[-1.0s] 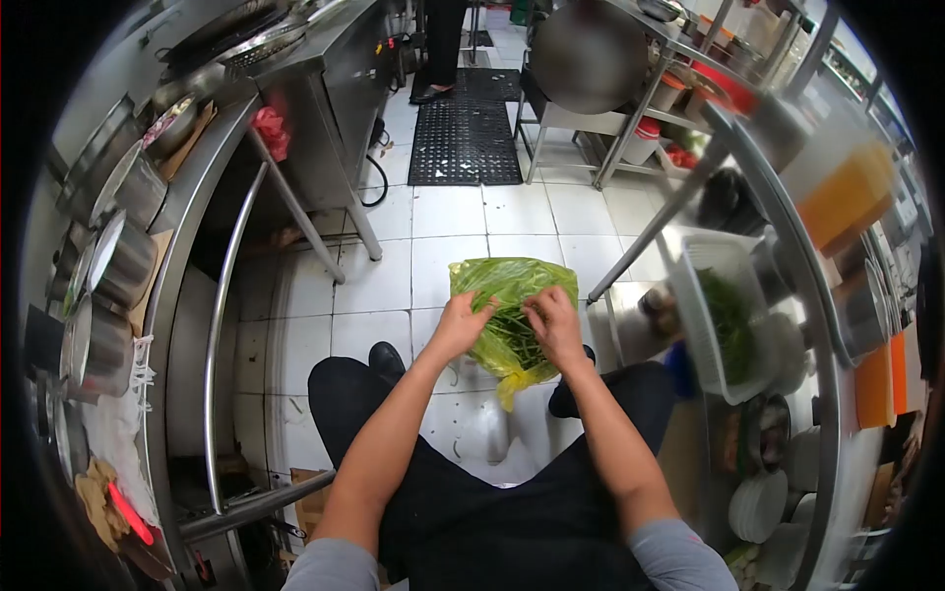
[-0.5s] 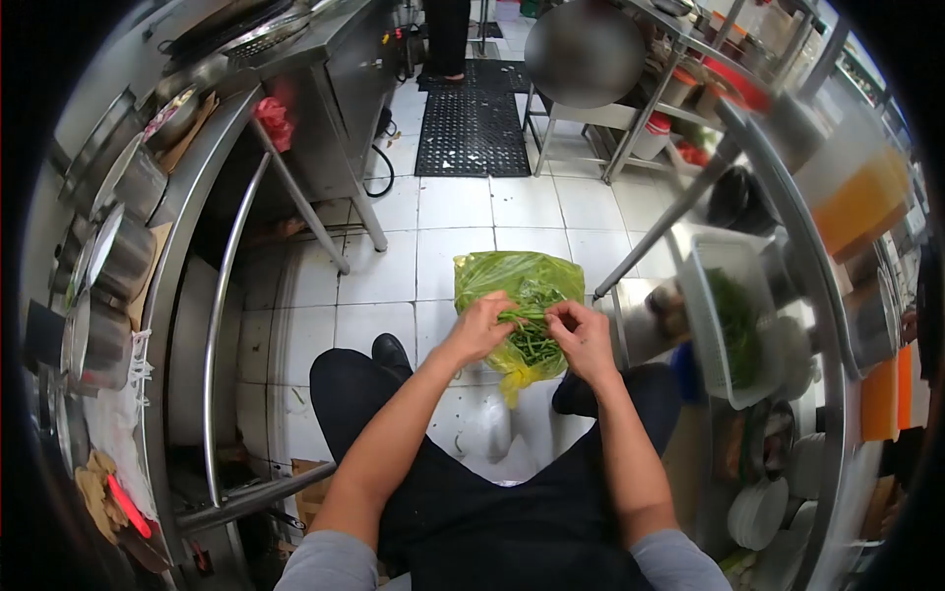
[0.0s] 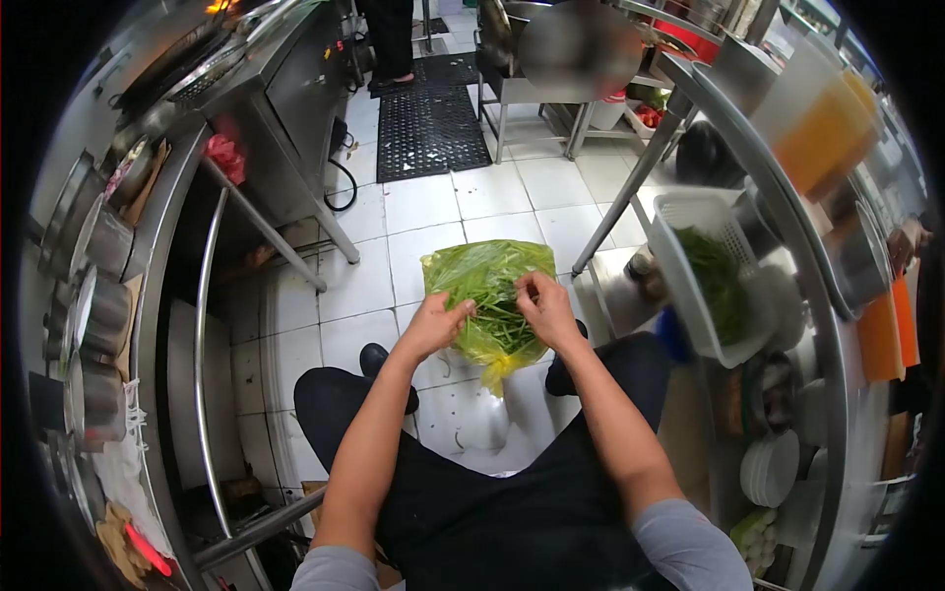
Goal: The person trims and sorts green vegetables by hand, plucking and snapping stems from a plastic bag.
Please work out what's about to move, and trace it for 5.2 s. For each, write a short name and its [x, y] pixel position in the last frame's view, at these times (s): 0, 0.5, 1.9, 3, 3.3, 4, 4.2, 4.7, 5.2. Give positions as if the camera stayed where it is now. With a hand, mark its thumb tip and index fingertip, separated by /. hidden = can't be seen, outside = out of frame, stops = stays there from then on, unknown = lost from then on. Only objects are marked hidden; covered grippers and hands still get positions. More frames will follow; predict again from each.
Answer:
bunch of green vegetable stems: [450, 301] [445, 291] [448, 293] [455, 301] [493, 335] [473, 312] [462, 300] [454, 312] [417, 334]
left hand: [475, 302]/[472, 310] [460, 284]/[464, 294] [470, 289]/[474, 300] [475, 298]/[469, 290] [484, 346]/[494, 326] [478, 302]/[476, 311] [467, 287]/[468, 298] [460, 302]/[465, 308] [416, 316]/[429, 327]
right hand: [525, 291]/[529, 282] [505, 304]/[500, 308] [506, 320]/[501, 314] [493, 323]/[487, 336] [506, 350]/[509, 361] [502, 307]/[507, 304] [477, 322]/[474, 333] [490, 335]/[490, 334] [519, 323]/[517, 308]

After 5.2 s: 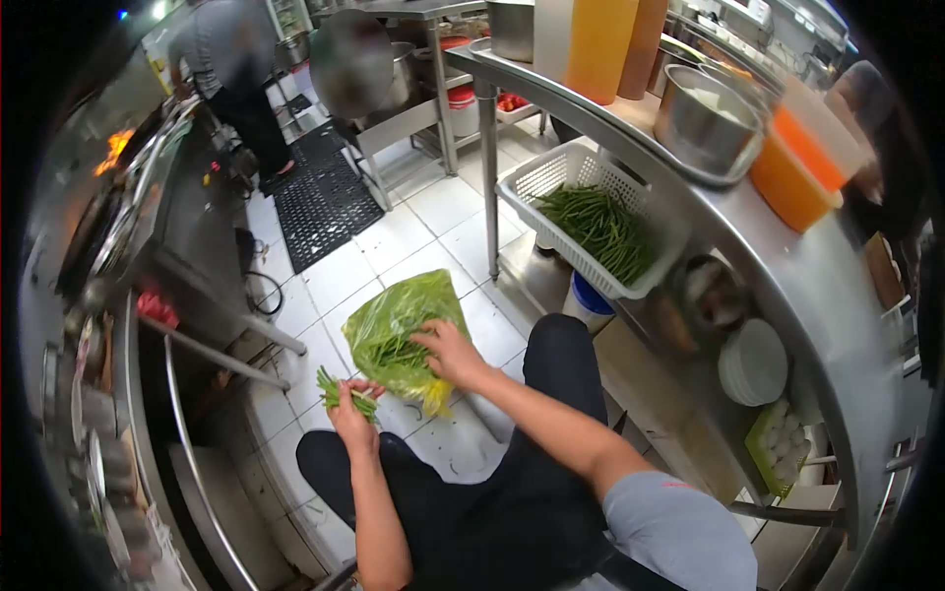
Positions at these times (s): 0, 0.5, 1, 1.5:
bunch of green vegetable stems: [345, 394] [562, 183] hidden hidden
left hand: [338, 380]/[352, 384] [577, 193]/[573, 198] [367, 366]/[361, 368] [363, 360]/[359, 368]
right hand: [427, 349]/[420, 338] [424, 347]/[425, 331] [510, 299]/[520, 323] [867, 286]/[883, 293]

